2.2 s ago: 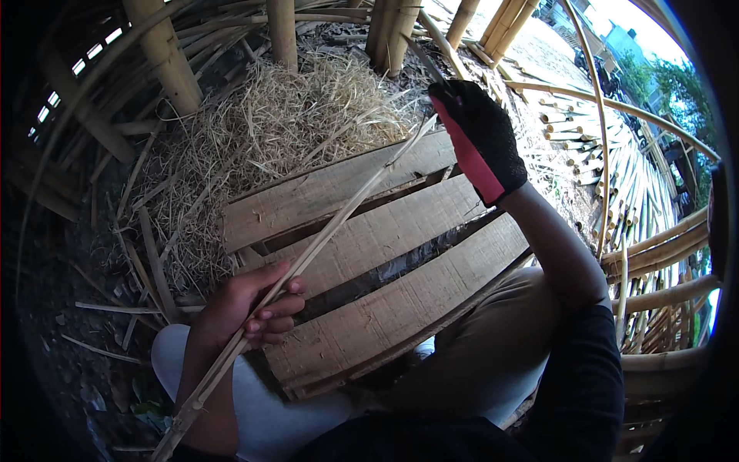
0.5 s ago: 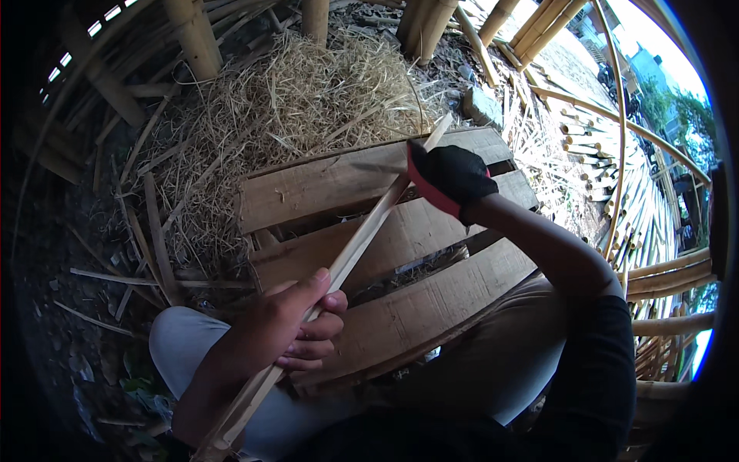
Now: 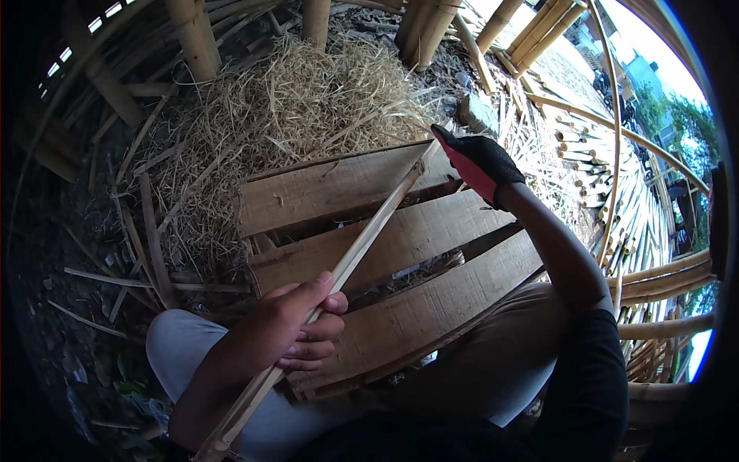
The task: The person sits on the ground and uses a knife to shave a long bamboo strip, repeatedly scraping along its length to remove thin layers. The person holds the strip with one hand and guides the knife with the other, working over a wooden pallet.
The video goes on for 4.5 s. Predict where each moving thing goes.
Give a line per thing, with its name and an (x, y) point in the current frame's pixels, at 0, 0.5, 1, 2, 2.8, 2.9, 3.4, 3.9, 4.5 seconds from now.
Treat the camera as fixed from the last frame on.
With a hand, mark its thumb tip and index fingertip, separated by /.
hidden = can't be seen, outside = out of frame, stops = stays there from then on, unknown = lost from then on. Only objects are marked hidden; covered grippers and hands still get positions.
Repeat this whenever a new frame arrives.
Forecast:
long bamboo strip: (338, 277) (323, 267) (319, 272) (333, 252) (335, 253) (341, 250) (338, 255) (337, 252) (338, 258)
knife: (425, 134) (340, 209) (381, 162) (367, 183) (374, 184) (406, 148) (354, 215) (363, 192) (355, 207)
left hand: (332, 270)/(329, 311) (315, 255)/(329, 287) (303, 251)/(343, 289) (314, 263)/(317, 288) (311, 268)/(313, 297) (316, 266)/(317, 297) (317, 270)/(314, 298) (318, 265)/(314, 290) (315, 269)/(313, 298)
right hand: (445, 131)/(456, 168) (382, 224)/(360, 213) (397, 188)/(396, 163) (391, 198)/(377, 190) (401, 194)/(382, 184) (426, 161)/(419, 153) (389, 217)/(372, 211) (391, 208)/(377, 196) (393, 204)/(375, 195)

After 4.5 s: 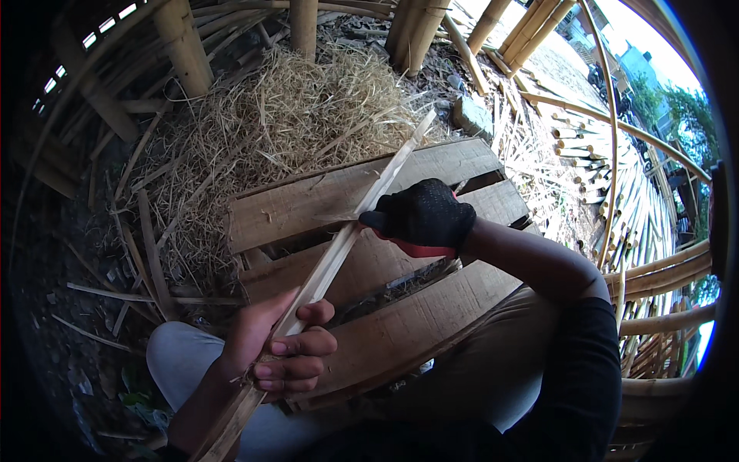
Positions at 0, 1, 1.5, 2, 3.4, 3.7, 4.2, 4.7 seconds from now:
long bamboo strip: (323, 274) (326, 274) (409, 246) (580, 279) (503, 253) (371, 274) (309, 287) (311, 281)
knife: (346, 219) (399, 151) (507, 139) hidden (524, 181) (385, 200) (363, 214) (366, 208)
left hand: (303, 285)/(299, 313) (299, 288)/(300, 315) (335, 289)/(340, 330) (569, 279)/(582, 317) (431, 313)/(440, 370) (308, 314)/(314, 349) (280, 306)/(278, 334) (289, 298)/(282, 329)
right hand: (383, 215)/(366, 207) (409, 171)/(420, 179) (511, 164)/(500, 144) (641, 315)/(628, 296) (535, 220)/(530, 216) (415, 216)/(430, 229) (376, 203)/(391, 228) (371, 204)/(401, 232)

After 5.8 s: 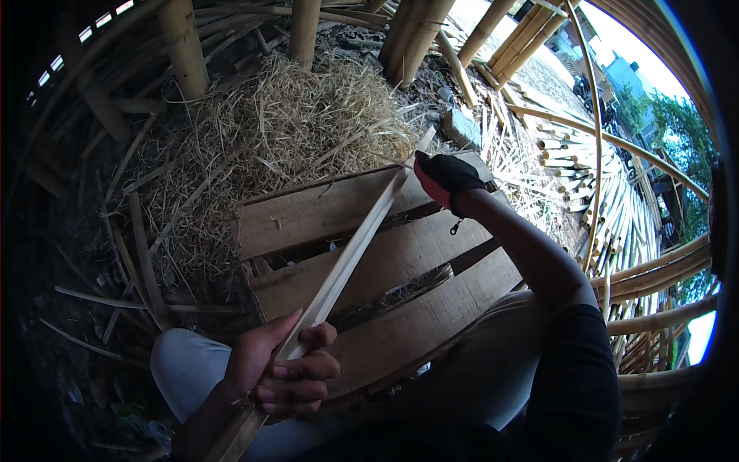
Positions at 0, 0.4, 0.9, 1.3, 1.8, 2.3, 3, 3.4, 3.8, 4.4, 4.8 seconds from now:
long bamboo strip: (330, 288) (320, 295) (316, 300) (330, 288) (312, 282) (326, 289) (332, 287) (329, 293) (327, 293) (332, 295) (326, 292)
knife: (402, 164) (318, 253) (356, 199) (359, 197) (332, 233) (335, 236) (335, 252) (324, 248) (346, 206) (319, 251) (352, 192)
left hand: (302, 310)/(304, 337) (295, 302)/(306, 333) (288, 309)/(320, 343) (296, 312)/(312, 334) (292, 305)/(306, 333) (306, 313)/(318, 351) (310, 321)/(318, 359) (310, 322)/(319, 356) (304, 326)/(310, 359) (317, 325)/(326, 360) (307, 319)/(326, 349)
right hand: (416, 153)/(433, 184) (352, 275)/(345, 234) (384, 204)/(386, 195) (385, 209)/(386, 196) (361, 233)/(360, 227) (362, 246)/(355, 239) (371, 248)/(357, 245) (365, 252)/(347, 251) (371, 223)/(363, 218) (363, 259)/(341, 255) (374, 217)/(364, 209)

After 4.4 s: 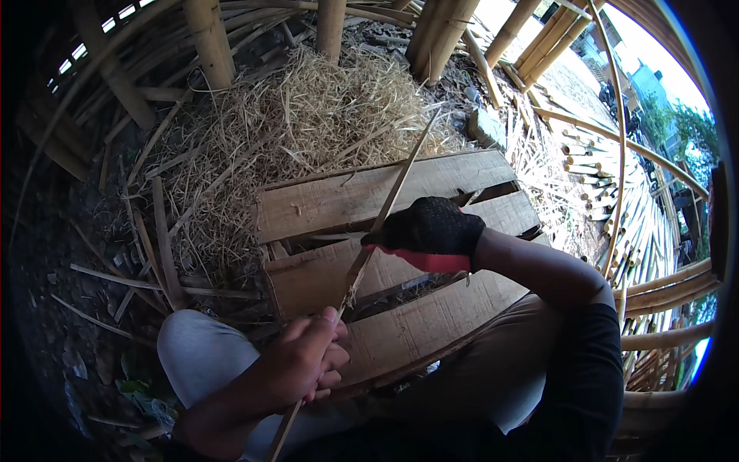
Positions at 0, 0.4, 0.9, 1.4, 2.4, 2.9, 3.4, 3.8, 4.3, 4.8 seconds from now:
long bamboo strip: (352, 281) (347, 277) (338, 276) (352, 287) (273, 286) (291, 258) (295, 248) stops
knife: (344, 237) (382, 181) (366, 194) (369, 203) (379, 167) (383, 218) (386, 208) (407, 174) (357, 215) (359, 193)
left hand: (334, 310)/(339, 346) (324, 303)/(340, 336) (309, 301)/(321, 337) (317, 332)/(334, 364) (260, 269)/(309, 264) (246, 278)/(295, 277) (244, 272)/(287, 282) stops
right hand: (387, 248)/(365, 243) (402, 208)/(392, 199) (390, 212)/(386, 189) (397, 212)/(383, 181) (404, 184)/(400, 165) (436, 216)/(421, 215) (428, 210)/(419, 210) (432, 188)/(423, 175) (403, 203)/(372, 194) (413, 195)/(380, 176)

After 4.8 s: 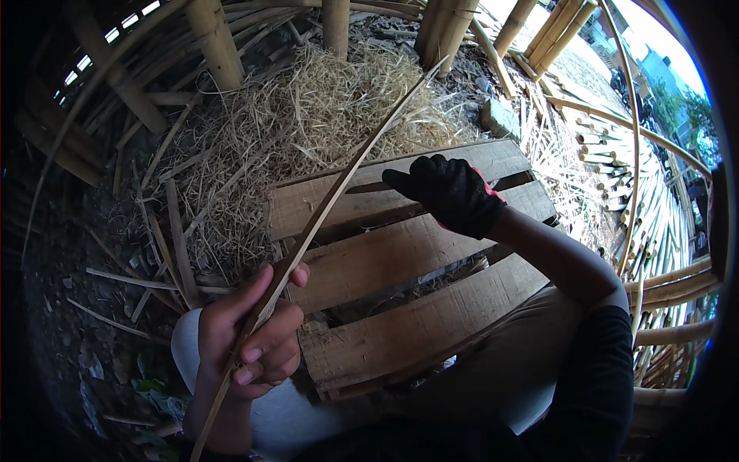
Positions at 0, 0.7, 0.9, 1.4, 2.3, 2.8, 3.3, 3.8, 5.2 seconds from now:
long bamboo strip: (303, 243) (304, 241) (300, 243) (303, 241) (311, 234) (292, 228) (289, 260) (302, 260) (296, 257)
knife: (372, 187) (411, 154) (399, 190) (443, 149) (451, 183) (331, 207) (360, 188) (445, 130) (415, 139)
left hand: (258, 267)/(298, 274) (256, 269)/(299, 273) (255, 270)/(298, 274) (259, 271)/(299, 274) (258, 272)/(299, 273) (245, 263)/(283, 263) (252, 271)/(304, 265) (274, 271)/(297, 278) (270, 261)/(297, 276)
right hand: (426, 187)/(393, 169) (447, 174)/(418, 154) (446, 185)/(418, 174) (469, 162)/(460, 149) (476, 198)/(478, 192) (396, 208)/(359, 192) (405, 195)/(393, 173) (461, 152)/(466, 152) (438, 158)/(441, 160)

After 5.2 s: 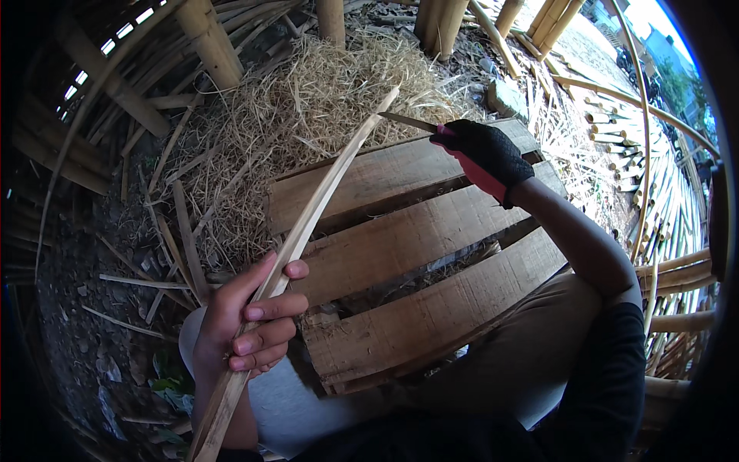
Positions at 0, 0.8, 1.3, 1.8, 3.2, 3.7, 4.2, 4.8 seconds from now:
long bamboo strip: (291, 251) (332, 264) (336, 265) (339, 268) (336, 268) (335, 277) (331, 272) (327, 270)
knife: (413, 122) (314, 259) (335, 224) (393, 163) (337, 249) (368, 191) (361, 211) (396, 148)
left hand: (265, 256)/(292, 270) (308, 279)/(324, 314) (307, 296)/(318, 333) (312, 294)/(328, 338) (312, 273)/(332, 301) (314, 275)/(335, 303) (311, 280)/(327, 311) (297, 275)/(328, 302)
right hand: (439, 141)/(442, 143) (377, 271)/(352, 263) (389, 225)/(373, 223) (412, 172)/(399, 169) (384, 232)/(363, 182) (391, 186)/(392, 162) (392, 186)/(406, 203) (415, 145)/(429, 162)

